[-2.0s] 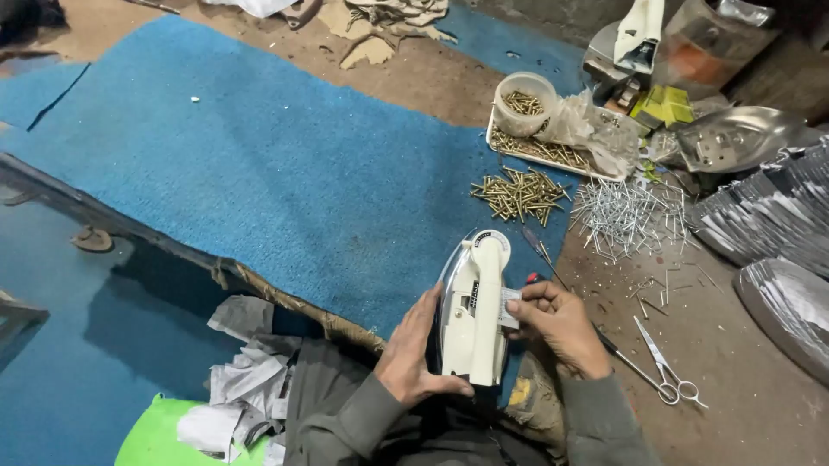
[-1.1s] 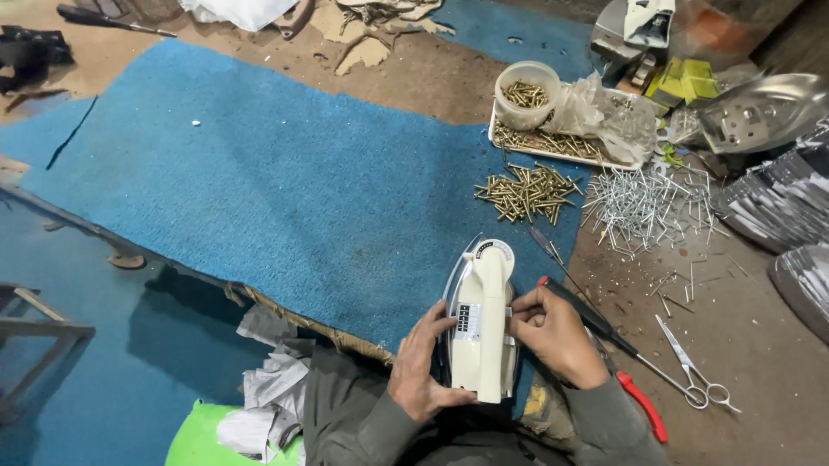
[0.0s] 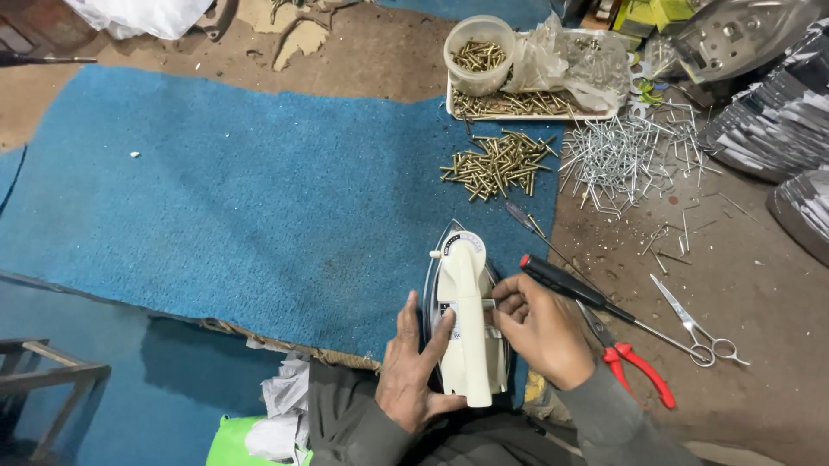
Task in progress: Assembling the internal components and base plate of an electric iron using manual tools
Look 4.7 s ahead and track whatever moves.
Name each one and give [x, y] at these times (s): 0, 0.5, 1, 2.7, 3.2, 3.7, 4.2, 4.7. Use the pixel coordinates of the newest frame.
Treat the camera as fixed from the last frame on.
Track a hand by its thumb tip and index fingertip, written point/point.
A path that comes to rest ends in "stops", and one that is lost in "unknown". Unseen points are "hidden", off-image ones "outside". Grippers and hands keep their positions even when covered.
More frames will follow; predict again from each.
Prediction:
assembled cream electric iron: [462, 318] [469, 317] [468, 319] outside outside outside hidden hidden
left hand: [477, 399]/[448, 315] [478, 399]/[453, 313] [477, 399]/[453, 314] outside outside outside [355, 235]/[343, 204] [404, 128]/[385, 115]
right hand: [497, 313]/[498, 300] [492, 313]/[510, 313] [496, 316]/[509, 322] unknown

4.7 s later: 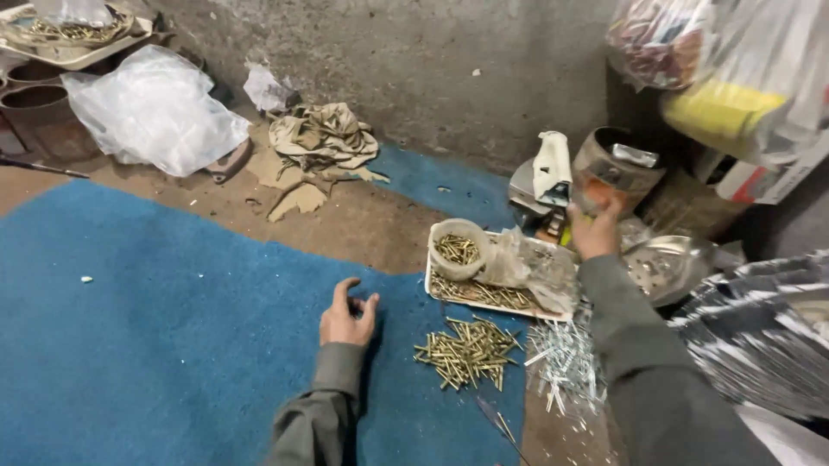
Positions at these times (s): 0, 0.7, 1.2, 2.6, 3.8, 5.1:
cream plastic iron handle: [553, 167] [358, 275] [367, 285] [359, 303] stops
metal iron soleplate: [528, 185] [528, 185] [538, 175] outside outside outside
left hand: [375, 299]/[358, 283] [330, 294]/[310, 271] [351, 287]/[329, 272] outside outside outside
right hand: [571, 208]/[607, 201] [379, 289]/[376, 258] [504, 201]/[524, 172] outside outside outside

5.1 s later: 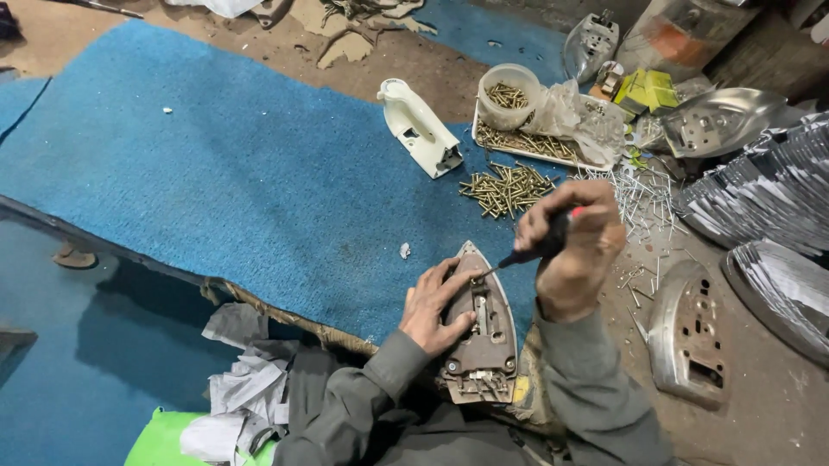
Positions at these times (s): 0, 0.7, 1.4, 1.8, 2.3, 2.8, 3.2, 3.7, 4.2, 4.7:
metal iron soleplate: [479, 328] [488, 328] [473, 336] [487, 335] [491, 352] [494, 345] [495, 346] [497, 347] [489, 343] [488, 343]
brown cast weight plate: [479, 321] [487, 322] [474, 328] [488, 327] [492, 347] [495, 340] [497, 340] [499, 343] [489, 336] [489, 340]
black screwdriver with red cap: [541, 243] [522, 220] [533, 236] [525, 258] [544, 241] [543, 257] [541, 246] [587, 253] [642, 358] [614, 362]
short metal screw: [475, 281] [476, 276] [484, 290] [489, 287] hidden hidden hidden hidden hidden [447, 246]
short metal screw: [509, 365] [509, 365] [509, 365] [509, 365] [509, 365] [509, 365] [509, 365] [509, 365] [509, 365] [520, 380]
left hand: [472, 319]/[480, 272] [475, 321]/[464, 259] [470, 329]/[456, 264] [485, 299]/[483, 250] [505, 283]/[511, 250] [488, 298]/[485, 281] [485, 298]/[479, 282] [483, 293]/[478, 281] [454, 245]/[448, 245] [485, 290]/[492, 275]
right hand: [596, 202]/[544, 210] [478, 206]/[506, 248] [538, 207]/[539, 232] [566, 240]/[553, 253] [495, 267]/[509, 245] [502, 280]/[504, 256] [496, 279]/[501, 258] [527, 290]/[531, 261] [578, 378]/[601, 354] [562, 379]/[601, 342]

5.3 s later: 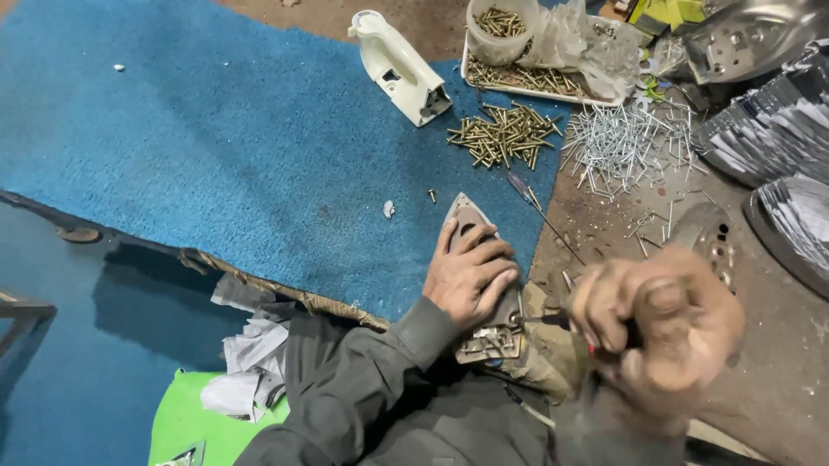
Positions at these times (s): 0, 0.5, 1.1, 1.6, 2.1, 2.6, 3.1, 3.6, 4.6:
metal iron soleplate: [479, 285] [488, 274] [488, 274] [488, 274] [488, 274] [499, 295] [496, 288] [495, 289] [486, 288]
brown cast weight plate: [479, 276] [486, 258] [486, 258] [486, 258] [486, 258] [504, 293] [496, 284] [495, 287] [471, 248]
black screwdriver with red cap: [570, 324] [608, 296] [566, 291] [613, 315] [801, 378] [787, 377] [684, 329] [685, 319] [811, 335]
short metal screw: [514, 320] hidden hidden hidden hidden [536, 317] [536, 317] [538, 310] hidden
left hand: [516, 270]/[517, 271] [538, 320]/[567, 298] [523, 319]/[529, 294] [527, 322]/[520, 305] [541, 313]/[535, 310] [479, 333]/[528, 279] [461, 331]/[526, 258] [460, 331]/[529, 257] [540, 309]/[538, 298]
right hand: [624, 307]/[609, 326] [600, 341]/[581, 284] [536, 330]/[543, 294] [566, 330]/[554, 309] [677, 353]/[709, 340] [649, 355]/[696, 342] [601, 325]/[631, 308] [600, 316]/[632, 300] [695, 309]/[738, 296]

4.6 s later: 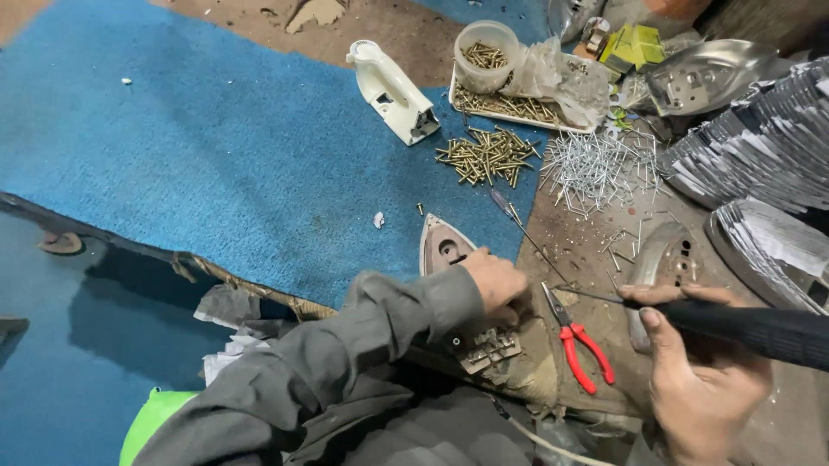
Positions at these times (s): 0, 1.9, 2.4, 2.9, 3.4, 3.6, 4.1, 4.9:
metal iron soleplate: [464, 298] [464, 282] [467, 273] [459, 297] stops
brown cast weight plate: [451, 259] [462, 276] [466, 267] [458, 287] stops
black screwdriver with red cap: [738, 326] [438, 338] [555, 305] [452, 297] [507, 358] [498, 327] [502, 344] [661, 386]
left hand: [514, 317]/[513, 308] [449, 333]/[453, 300] [460, 345]/[458, 297] [460, 337]/[458, 329] [467, 344]/[476, 329] [461, 345]/[438, 309] [456, 347]/[445, 331] [441, 328]/[440, 315]
right hand: [644, 307]/[678, 294] [428, 371]/[424, 361] [520, 344]/[517, 361] [472, 370]/[439, 310] [450, 352]/[453, 338] [460, 347]/[446, 329] [466, 359]/[459, 335] [543, 349]/[540, 333]

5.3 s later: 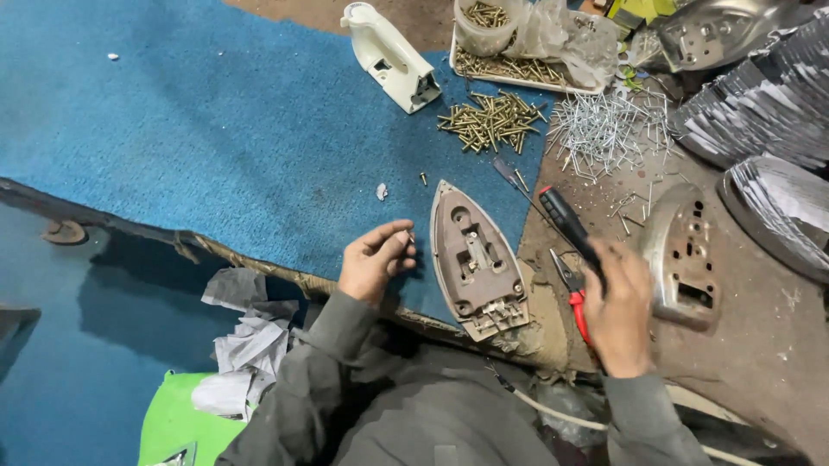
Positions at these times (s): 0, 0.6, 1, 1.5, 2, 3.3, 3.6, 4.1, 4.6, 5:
metal iron soleplate: [477, 263] [477, 263] [477, 263] [477, 263] [477, 263] [477, 263] [477, 263] [435, 246] stops
brown cast weight plate: [474, 254] [474, 254] [474, 254] [492, 260] [402, 170] [348, 191] [285, 149] [279, 171] stops
black screwdriver with red cap: [574, 233] [585, 224] [585, 224] [585, 224] [575, 217] [619, 231] [570, 297] [477, 306] [646, 275] [585, 246]
short metal screw: [518, 289] [522, 290] [556, 253] [590, 273] hidden [409, 151] stops
short metal screw: [411, 237] [401, 220] [394, 208] [385, 192] stops
left hand: [405, 237]/[408, 225] [431, 263]/[439, 244] [422, 231]/[408, 177] [448, 295]/[505, 226] [401, 197]/[413, 177] [309, 175]/[374, 162] [317, 189]/[272, 138] [413, 267]/[407, 236] [424, 278]/[421, 251] [422, 276]/[420, 251]
right hand: [578, 270]/[579, 249] [528, 304]/[525, 287] [564, 274]/[560, 259] [589, 276]/[597, 261] [577, 263]/[581, 249] [612, 272]/[619, 262] [547, 333]/[554, 302] [478, 337]/[484, 324] [583, 283]/[608, 266] [509, 253]/[546, 232]

